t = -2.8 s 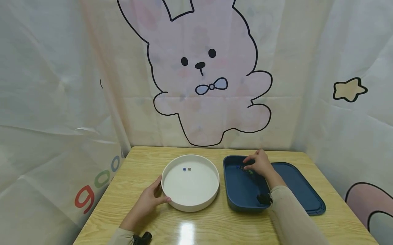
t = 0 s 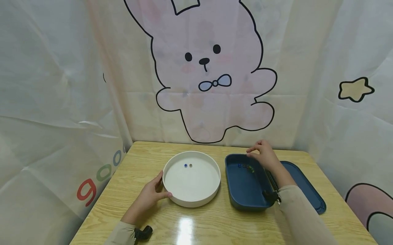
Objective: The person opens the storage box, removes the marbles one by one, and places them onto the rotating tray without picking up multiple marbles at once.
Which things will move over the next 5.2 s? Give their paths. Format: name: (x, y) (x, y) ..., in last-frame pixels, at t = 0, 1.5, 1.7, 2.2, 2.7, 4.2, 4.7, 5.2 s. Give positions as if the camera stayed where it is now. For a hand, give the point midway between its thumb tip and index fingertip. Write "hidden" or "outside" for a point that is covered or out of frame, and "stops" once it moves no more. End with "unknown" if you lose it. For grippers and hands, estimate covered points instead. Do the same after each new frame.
clear amber-tinted glass marble: (247, 152) (199, 157) (196, 159) (202, 171) stops
right hand: (251, 154) (202, 156) (199, 159) (197, 161) (206, 155) (246, 157) (249, 162) (250, 166)

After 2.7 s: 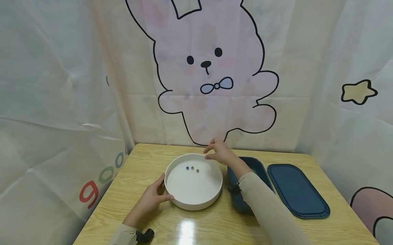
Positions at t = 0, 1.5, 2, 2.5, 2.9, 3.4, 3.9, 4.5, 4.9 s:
clear greenish glass marble: hidden hidden hidden hidden hidden (250, 172) (250, 171) (251, 162) (251, 160)
right hand: (207, 157) (248, 160) (251, 165) (252, 168) (253, 171) (254, 173) (254, 173) (255, 164) (255, 161)

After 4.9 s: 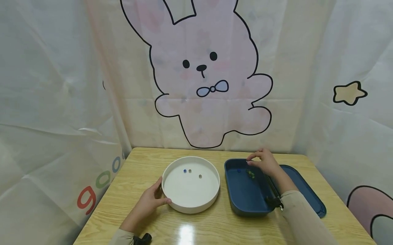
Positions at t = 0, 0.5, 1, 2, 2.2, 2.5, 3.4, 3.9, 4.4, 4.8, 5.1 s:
clear greenish glass marble: (247, 161) (241, 158) (229, 156) (198, 160) (195, 163) (192, 166) (195, 186) stops
right hand: (251, 162) (244, 159) (233, 156) (204, 160) (199, 162) (196, 165) (195, 166) (208, 159) (230, 158) (240, 161) (243, 166)

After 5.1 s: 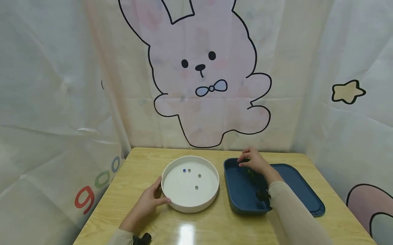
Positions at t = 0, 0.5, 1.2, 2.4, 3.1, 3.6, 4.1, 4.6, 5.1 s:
blue glass marble: hidden (238, 170) (239, 170) (219, 157) (196, 165) (191, 167) (196, 179) stops
right hand: (242, 165) (241, 169) (241, 171) (220, 159) (198, 167) (195, 170) (193, 172) (209, 162) (232, 161)

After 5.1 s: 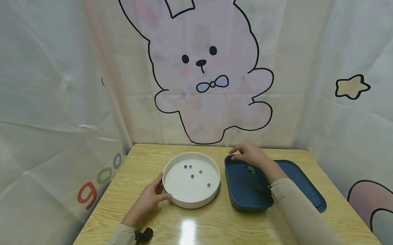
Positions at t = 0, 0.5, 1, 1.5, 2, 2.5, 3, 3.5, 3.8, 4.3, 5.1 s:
orange-red glass marble: hidden hidden hidden hidden hidden (250, 171) (249, 171) (249, 164) (251, 160) (249, 155) (240, 150)
right hand: (233, 158) (248, 161) (254, 164) (251, 163) (252, 169) (253, 173) (253, 173) (253, 165) (254, 160) (253, 156) (243, 151)

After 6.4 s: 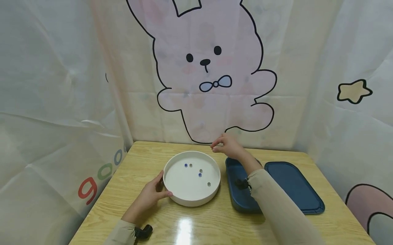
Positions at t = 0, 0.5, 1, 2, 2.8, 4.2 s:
orange-red glass marble: (212, 148) (201, 153) (196, 169) stops
right hand: (214, 150) (203, 155) (203, 153) (245, 159) (251, 167) (253, 172)

